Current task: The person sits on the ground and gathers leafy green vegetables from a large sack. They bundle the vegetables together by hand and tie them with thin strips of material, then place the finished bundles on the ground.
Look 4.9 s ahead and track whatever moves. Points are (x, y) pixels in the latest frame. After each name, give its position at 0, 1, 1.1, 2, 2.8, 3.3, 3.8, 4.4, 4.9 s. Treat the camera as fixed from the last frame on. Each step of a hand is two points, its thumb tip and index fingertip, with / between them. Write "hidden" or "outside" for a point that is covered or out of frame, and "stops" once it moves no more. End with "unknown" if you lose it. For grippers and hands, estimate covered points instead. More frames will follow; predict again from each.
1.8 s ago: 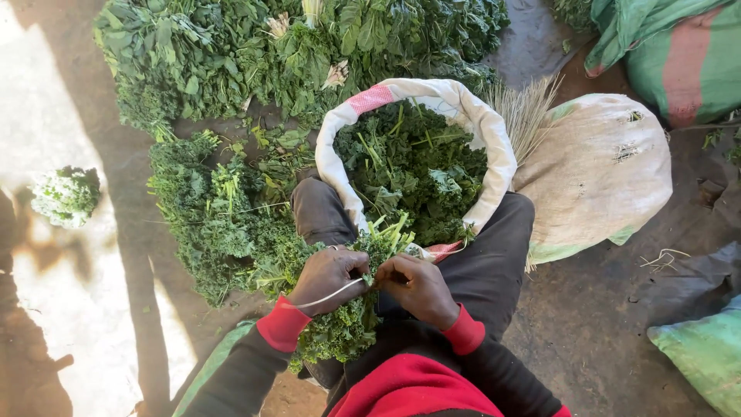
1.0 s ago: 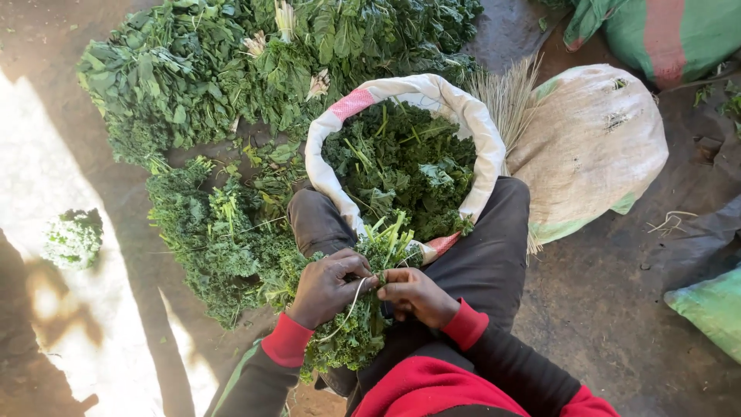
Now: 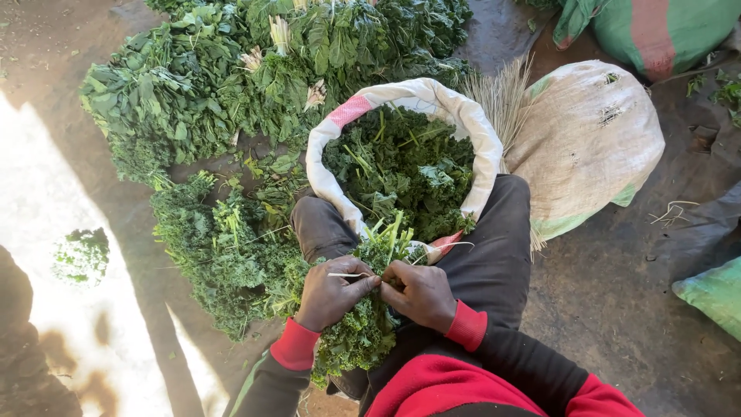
large curly kale bundle: (361, 315) (341, 306) (345, 301) (344, 307) (344, 309) (343, 312) (352, 306) (350, 316) (353, 317)
thin pale tying strip: (353, 276) (312, 261) (331, 263) (341, 275) (363, 244) (359, 243) (360, 235) (321, 259) (342, 253)
left hand: (375, 280)/(369, 284) (327, 262)/(323, 265) (335, 267)/(334, 269) (347, 278)/(345, 279) (330, 263)/(335, 271) (327, 262)/(331, 274) (336, 269)/(336, 277) (335, 280)/(334, 280) (332, 277)/(334, 278)
right hand: (381, 281)/(387, 280) (364, 292)/(370, 300) (365, 294)/(371, 303) (365, 294)/(371, 304) (366, 262)/(369, 265) (361, 267)/(365, 266) (364, 275)/(377, 290) (365, 277)/(374, 284) (373, 276)/(374, 272)

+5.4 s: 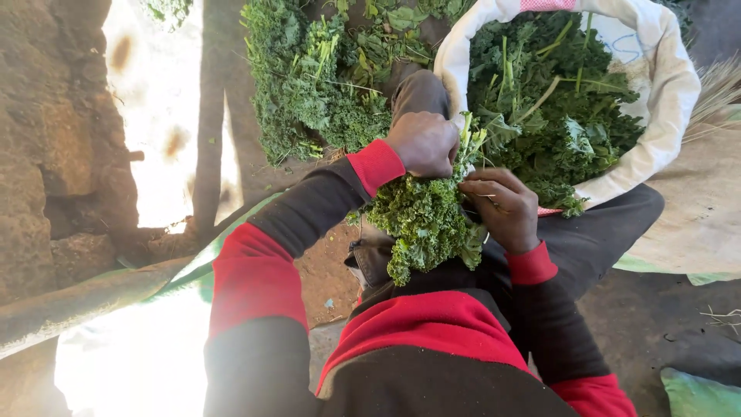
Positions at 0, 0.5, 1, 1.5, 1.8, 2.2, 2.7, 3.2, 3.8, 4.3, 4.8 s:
large curly kale bundle: (431, 208) (438, 210) (468, 208) (495, 209) (540, 213) (556, 215) (554, 221) (545, 214) (513, 188) (380, 126) outside
thin pale tying strip: (472, 174) (463, 174) (471, 171) (473, 163) (468, 168) (475, 171) (479, 169) (473, 167) (455, 156) (348, 194) hidden
left hand: (440, 163)/(443, 168) (447, 173)/(446, 171) (468, 167)/(452, 167) (467, 169)/(452, 167) (460, 170)/(451, 165) (469, 173)/(473, 169) (470, 166)/(467, 164) (464, 170)/(452, 165) (436, 149)/(428, 146) (357, 156)/(370, 89) (412, 146)/(414, 120)
right hand: (461, 190)/(461, 187) (466, 176)/(476, 171) (474, 177)/(481, 166) (472, 168)/(475, 161) (475, 179)/(472, 172) (479, 175)/(473, 174) (484, 171)/(483, 181) (481, 177)/(473, 171) (471, 178)/(468, 180) (433, 221)/(427, 193) (492, 195)/(491, 181)

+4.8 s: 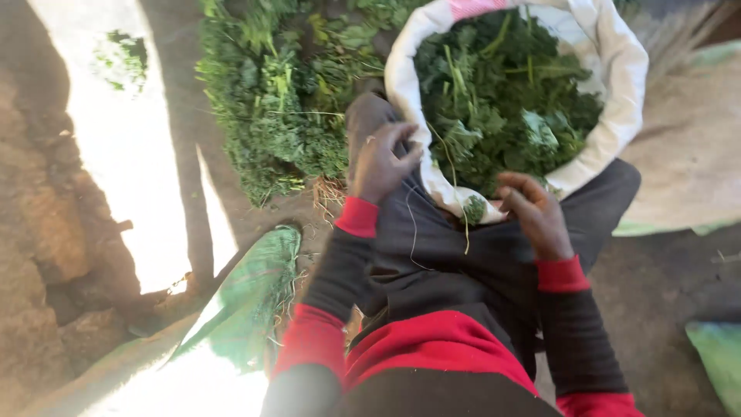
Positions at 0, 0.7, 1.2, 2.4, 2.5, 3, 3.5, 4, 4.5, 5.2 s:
thin green stalk: (449, 164) (476, 170) (378, 125) hidden hidden hidden hidden hidden hidden hidden
small bunch of kale leaves: hidden hidden hidden hidden hidden (522, 116) (492, 76) (557, 199) (547, 250) (581, 201)
left hand: (415, 157)/(413, 131) (425, 186)/(429, 180) (433, 170)/(428, 132) (452, 234)/(458, 221) (472, 254)/(479, 237) (473, 240)/(476, 227) (474, 237)/(479, 225) (497, 202)/(502, 191) (544, 108)/(540, 90) (529, 214)/(538, 173)
right hand: (501, 195)/(499, 180) (501, 208)/(495, 200) (471, 216)/(473, 197) (475, 190)/(476, 179) (492, 150)/(495, 142) (525, 71)/(519, 68) (479, 65)/(491, 58) (596, 140)/(596, 141) (605, 204)/(591, 195) (647, 151)/(623, 154)

